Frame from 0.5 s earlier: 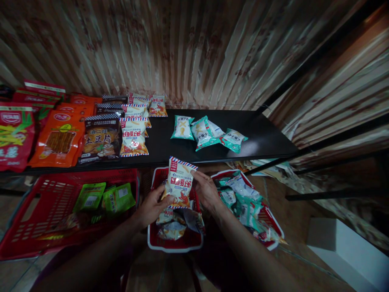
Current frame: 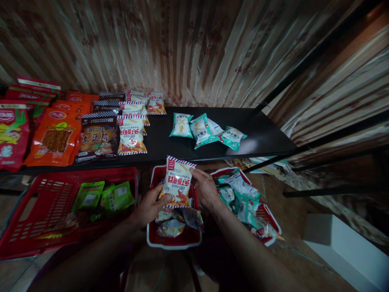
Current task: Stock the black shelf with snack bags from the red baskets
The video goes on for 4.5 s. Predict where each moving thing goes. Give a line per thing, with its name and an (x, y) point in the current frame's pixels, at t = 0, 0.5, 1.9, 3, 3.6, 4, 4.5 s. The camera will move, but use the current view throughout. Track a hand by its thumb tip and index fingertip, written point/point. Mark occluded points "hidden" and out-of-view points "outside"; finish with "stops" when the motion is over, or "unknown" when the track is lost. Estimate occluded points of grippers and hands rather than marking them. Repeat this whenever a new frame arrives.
white shrimp snack bag with striped edges: (177, 182) (177, 183) (180, 182) (167, 171) (170, 174) (170, 175) (168, 179)
left hand: (172, 196)/(175, 189) (172, 195)/(174, 190) (171, 194)/(177, 190) (159, 177)/(163, 176) (164, 182)/(164, 181) (164, 182)/(166, 178) (162, 178)/(164, 173)
right hand: (190, 170)/(188, 171) (191, 169)/(187, 172) (190, 169)/(187, 169) (180, 182)/(177, 181) (173, 192)/(174, 189) (174, 193)/(177, 192) (173, 201)/(172, 197)

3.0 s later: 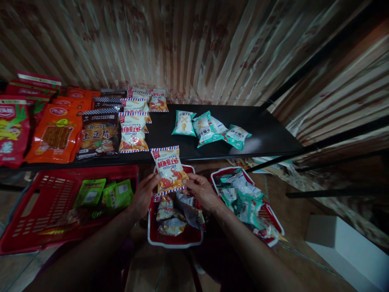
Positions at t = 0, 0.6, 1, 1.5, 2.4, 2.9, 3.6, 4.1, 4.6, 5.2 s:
white shrimp snack bag with striped edges: (169, 170) (172, 173) (172, 174) (170, 178) (172, 187) (168, 191) (174, 207) (177, 202) (178, 198) (177, 204)
left hand: (161, 176)/(165, 175) (167, 181)/(166, 180) (166, 181)/(169, 177) (165, 177)/(166, 171) (165, 183)/(165, 178) (169, 193)/(167, 182) (175, 207)/(178, 195) (170, 201)/(175, 192) (168, 197)/(174, 197) (172, 206)/(174, 204)
right hand: (183, 181)/(179, 180) (175, 192)/(176, 189) (176, 192)/(179, 192) (175, 200)/(174, 196) (175, 211)/(178, 212) (165, 220)/(170, 219) (177, 184)/(176, 186) (183, 175)/(183, 179) (187, 171)/(187, 176) (184, 175)/(183, 180)

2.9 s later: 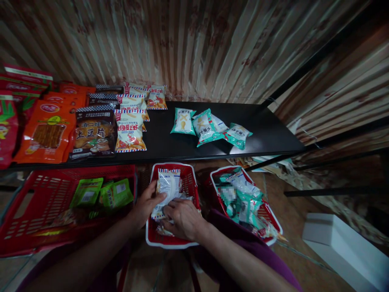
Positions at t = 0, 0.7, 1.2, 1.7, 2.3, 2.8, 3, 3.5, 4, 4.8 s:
white shrimp snack bag with striped edges: (167, 191) (172, 209) (175, 204) (176, 199) (176, 205) (171, 201) (166, 193) (169, 193) (170, 191) (168, 194)
left hand: (167, 194)/(165, 183) (174, 209)/(177, 196) (169, 203)/(173, 192) (166, 198)/(172, 198) (170, 208)/(173, 205) (169, 200)/(169, 197) (165, 192)/(166, 189) (165, 192)/(168, 186) (166, 191)/(168, 186) (164, 196)/(162, 190)
right hand: (163, 222)/(168, 221) (175, 185)/(175, 187) (182, 175)/(182, 179) (186, 171)/(186, 176) (183, 175)/(182, 180) (182, 174)/(180, 179) (183, 176)/(180, 178) (184, 174)/(183, 177) (186, 171)/(183, 171) (183, 194)/(177, 184)

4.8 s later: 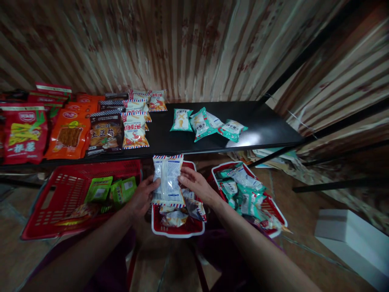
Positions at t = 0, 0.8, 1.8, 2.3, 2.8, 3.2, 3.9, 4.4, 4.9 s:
white shrimp snack bag with striped edges: (168, 180) (172, 175) (169, 166) (178, 170) (175, 162) (169, 151) (164, 111) (162, 105) (163, 106)
left hand: (164, 181)/(163, 178) (167, 175)/(171, 170) (168, 174)/(168, 165) (165, 179)/(170, 166) (164, 177)/(167, 160) (162, 168)/(164, 152) (163, 122)/(163, 111) (163, 119)/(160, 108) (164, 120)/(161, 111)
right hand: (180, 179)/(175, 172) (178, 176)/(175, 166) (177, 181)/(176, 163) (175, 184)/(176, 162) (176, 169)/(175, 159) (173, 154)/(181, 141) (167, 115)/(173, 107) (167, 109)/(170, 100) (168, 110)/(169, 103)

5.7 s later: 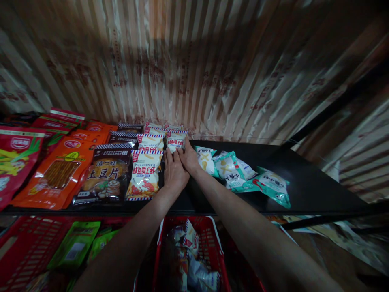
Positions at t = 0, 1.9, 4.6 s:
white shrimp snack bag with striped edges: hidden (177, 285) outside
left hand: (184, 164)/(176, 151) outside unknown
right hand: (180, 149)/(184, 138) outside outside/(209, 257)

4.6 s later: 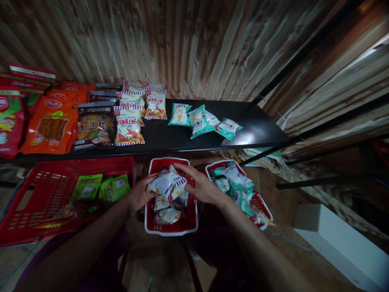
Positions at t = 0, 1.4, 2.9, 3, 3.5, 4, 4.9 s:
white shrimp snack bag with striped edges: (167, 185) (166, 188) (162, 187) (162, 187) (159, 189) (160, 190) (168, 191)
right hand: (187, 185)/(175, 165) (167, 183)/(167, 180) (165, 197)/(166, 192) (164, 197)/(165, 193) (167, 176)/(165, 175) (168, 183)/(165, 181) (176, 169)/(177, 173)

